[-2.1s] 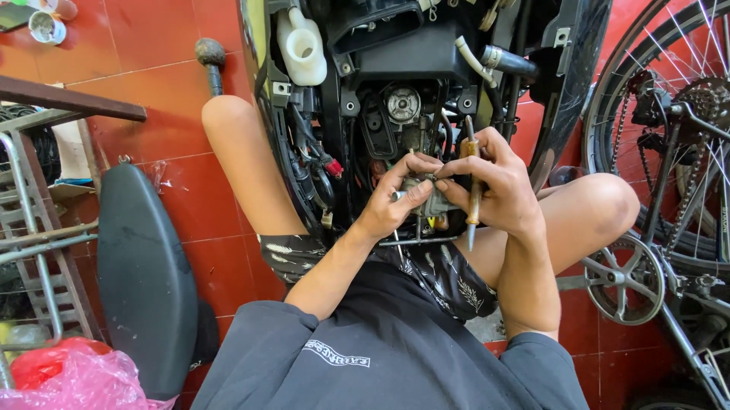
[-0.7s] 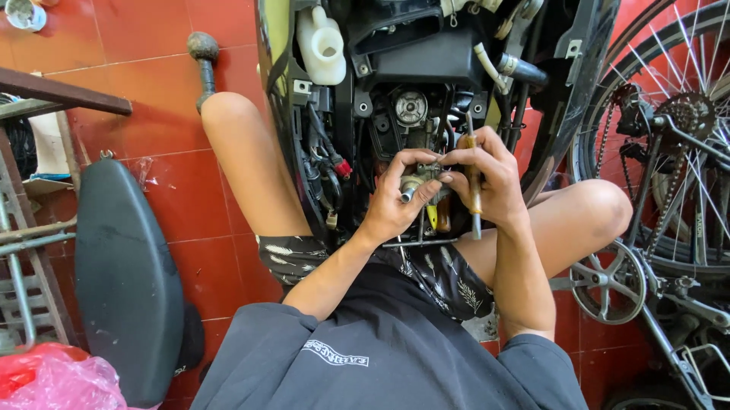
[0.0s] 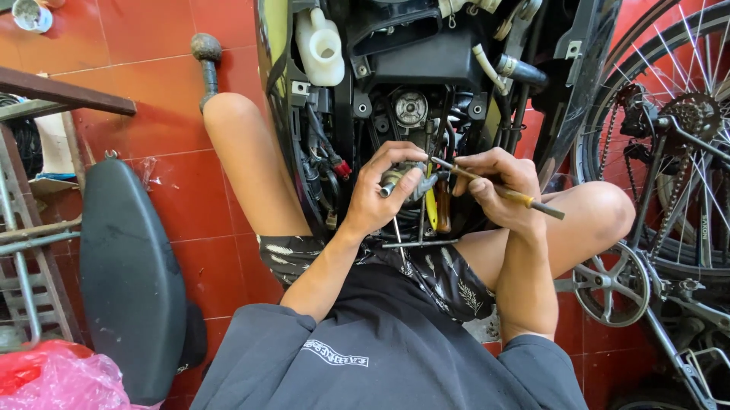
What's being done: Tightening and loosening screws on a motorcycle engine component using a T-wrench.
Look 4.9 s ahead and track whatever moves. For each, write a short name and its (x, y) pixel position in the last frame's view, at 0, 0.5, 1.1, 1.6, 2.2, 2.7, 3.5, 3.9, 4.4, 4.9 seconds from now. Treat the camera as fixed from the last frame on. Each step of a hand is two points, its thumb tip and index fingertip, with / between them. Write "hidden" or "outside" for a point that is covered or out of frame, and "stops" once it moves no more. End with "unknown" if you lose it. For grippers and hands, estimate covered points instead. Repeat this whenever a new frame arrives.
grey metal engine valve component: (404, 181) (403, 182) (402, 183) (403, 185) (412, 193) (425, 204) (425, 206) (424, 203) (421, 199) (427, 200)
yellow three-way T-wrench: (497, 189) (490, 188) (490, 187) (485, 188) (485, 190) (478, 167) (489, 170) (483, 173) (483, 179) (482, 168)
left hand: (420, 170)/(425, 157) (421, 174)/(427, 163) (423, 177)/(428, 165) (424, 180)/(430, 167) (430, 179)/(435, 168) (428, 174)/(437, 173) (431, 175)/(442, 176) (425, 171)/(435, 175) (423, 169)/(431, 168) (430, 170)/(437, 173)
right hand: (470, 182)/(457, 159) (459, 189)/(452, 169) (461, 189)/(451, 174) (451, 192)/(452, 175) (519, 170)/(454, 167) (451, 178)/(449, 165) (442, 189)/(459, 169) (447, 177)/(441, 168) (456, 179)/(446, 158) (445, 183)/(447, 144)

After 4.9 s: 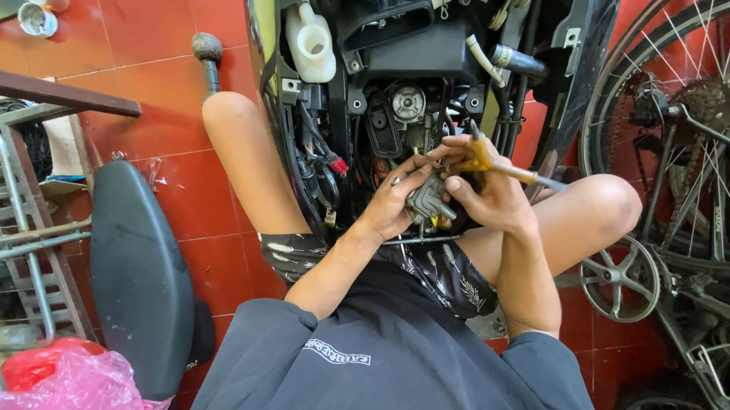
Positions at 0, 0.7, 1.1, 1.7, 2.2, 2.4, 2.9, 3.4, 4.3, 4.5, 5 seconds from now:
grey metal engine valve component: (427, 197) (417, 180) (415, 178) (420, 183) (417, 181) (416, 180) stops
yellow three-way T-wrench: (481, 164) (511, 171) (489, 178) (478, 172) (477, 170) (468, 165) (469, 171) (478, 174) (474, 175) (461, 177) (472, 171)
left hand: (429, 167)/(436, 170) (411, 159)/(422, 148) (408, 157)/(419, 146) (418, 161)/(429, 150) (412, 159)/(424, 150) (410, 158)/(423, 149) (410, 159)/(422, 151) (409, 158)/(422, 152) (407, 155)/(421, 150) stops
right hand: (444, 180)/(446, 141) (468, 184)/(477, 170) (443, 194)/(454, 182) (457, 190)/(432, 163) (454, 198)/(432, 161) (452, 182)/(431, 170) (445, 188)/(433, 158) (459, 198)/(435, 153) (437, 192)/(435, 181) (432, 197)/(426, 176) (441, 186)/(445, 177)

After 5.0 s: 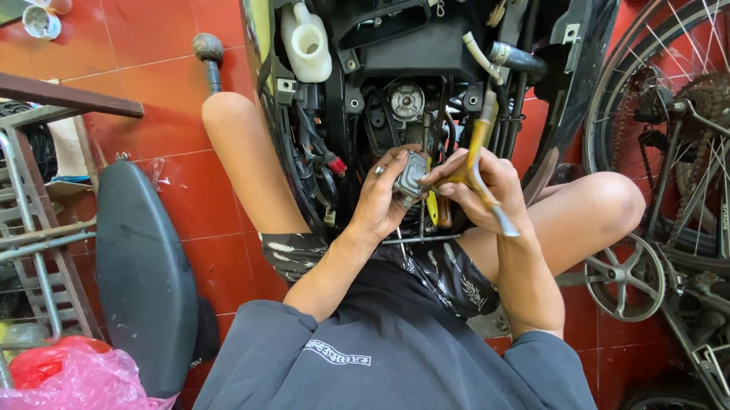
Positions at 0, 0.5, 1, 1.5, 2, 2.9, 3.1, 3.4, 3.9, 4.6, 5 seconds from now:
grey metal engine valve component: (411, 177) (411, 177) (411, 176) (399, 180) (385, 180) (382, 169) (381, 172) (382, 177) (386, 191) (379, 174) (384, 182)
yellow three-way T-wrench: (470, 170) (461, 170) (466, 168) (467, 187) (464, 200) (453, 198) (454, 194) (458, 191) (463, 184) (469, 185) (460, 185)
left hand: (402, 154)/(416, 147) (403, 154)/(416, 148) (402, 155)/(414, 149) (393, 148)/(409, 149) (379, 145)/(398, 149) (383, 139)/(395, 138) (383, 143)/(396, 142) (383, 152)/(396, 146) (396, 172)/(407, 164) (382, 153)/(395, 141) (396, 161)/(409, 157)
right hand: (439, 185)/(443, 175) (443, 194)/(433, 174) (435, 185)/(441, 174) (435, 192)/(433, 168) (428, 204)/(431, 199) (419, 199)/(418, 190) (420, 200)/(420, 191) (423, 198)/(419, 194) (427, 187)/(432, 210) (447, 181)/(437, 197) (427, 181)/(426, 164)

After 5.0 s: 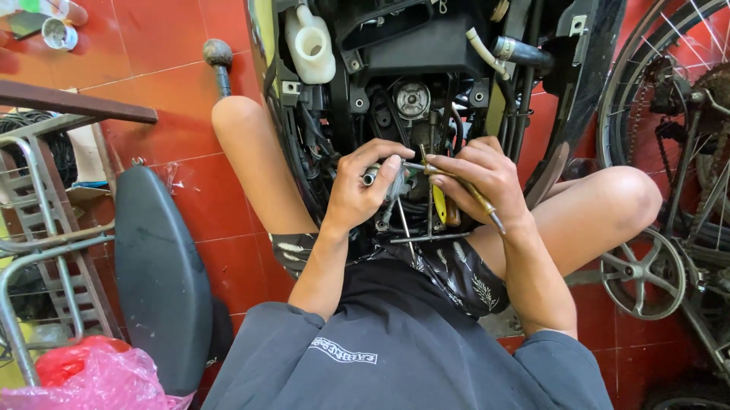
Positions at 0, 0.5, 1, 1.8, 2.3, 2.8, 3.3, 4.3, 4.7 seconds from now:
yellow three-way T-wrench: (464, 183) (468, 196) (464, 199) (464, 196) (465, 197) (461, 193) stops
left hand: (399, 160)/(412, 156) (394, 160)/(409, 158) (394, 162)/(407, 163) (383, 171)/(399, 174) (392, 170)/(404, 163) (403, 184)/(405, 169) stops
right hand: (431, 179)/(430, 162) (431, 176)/(431, 160) (430, 171)/(430, 163) (430, 179)/(418, 176) (426, 180)/(421, 165) (427, 187)/(418, 174) stops

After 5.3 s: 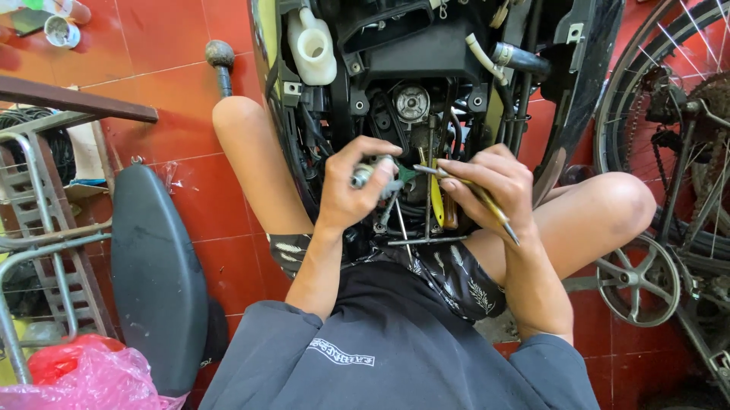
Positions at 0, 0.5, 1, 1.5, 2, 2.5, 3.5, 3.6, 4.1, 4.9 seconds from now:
grey metal engine valve component: (374, 178) (378, 179) (384, 177) (385, 174) stops
yellow three-way T-wrench: (477, 190) (462, 224) (460, 225) (456, 225) (455, 221) stops
left hand: (390, 162)/(397, 154) (375, 148)/(390, 152) (384, 146)/(399, 153) (377, 144)/(395, 150) (376, 145)/(394, 149) (382, 149)/(401, 150) (376, 153)/(396, 148) stops
right hand: (444, 182)/(442, 165) (415, 202)/(415, 193) (414, 204)/(418, 193) (412, 202)/(414, 190) (415, 200)/(413, 192) stops

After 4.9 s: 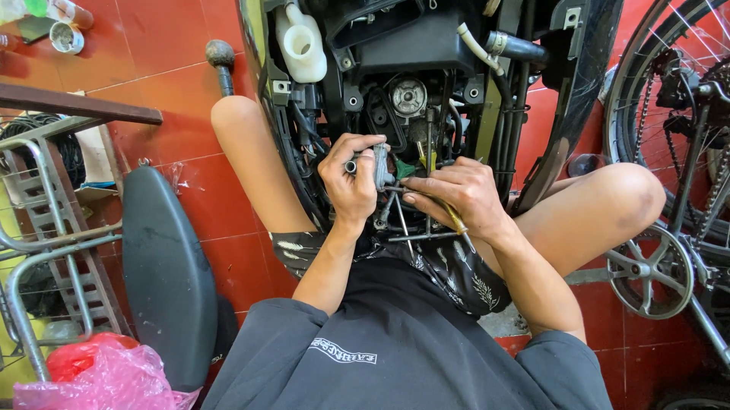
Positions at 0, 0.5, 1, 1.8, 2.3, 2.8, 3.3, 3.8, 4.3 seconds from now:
grey metal engine valve component: (380, 166) (380, 166) (381, 167) (378, 171) (384, 175) (389, 139) (397, 132) (413, 127) (438, 120)
yellow three-way T-wrench: (451, 211) (451, 211) (452, 210) (457, 215) (482, 171) (502, 86) (485, 96) (535, 129) (552, 132)
thin cream-sleeved hose: (477, 49) (477, 49) (477, 49) (477, 49) (477, 49) (477, 49) (441, 90) (485, 108) (507, 110)
left hand: (368, 148)/(387, 140) (369, 148)/(388, 140) (369, 149)/(387, 141) (368, 151)/(385, 143) (376, 154)/(383, 142) (374, 114)/(388, 101) (375, 101)/(393, 91) (391, 90)/(420, 91) (405, 60)/(439, 67)
right hand: (409, 192)/(409, 186) (409, 192)/(409, 186) (409, 191)/(409, 187) (416, 196)/(413, 187) (458, 169)/(444, 149) (459, 85)/(465, 58) (450, 93)/(455, 83) (506, 111)/(491, 101) (514, 120)/(511, 100)

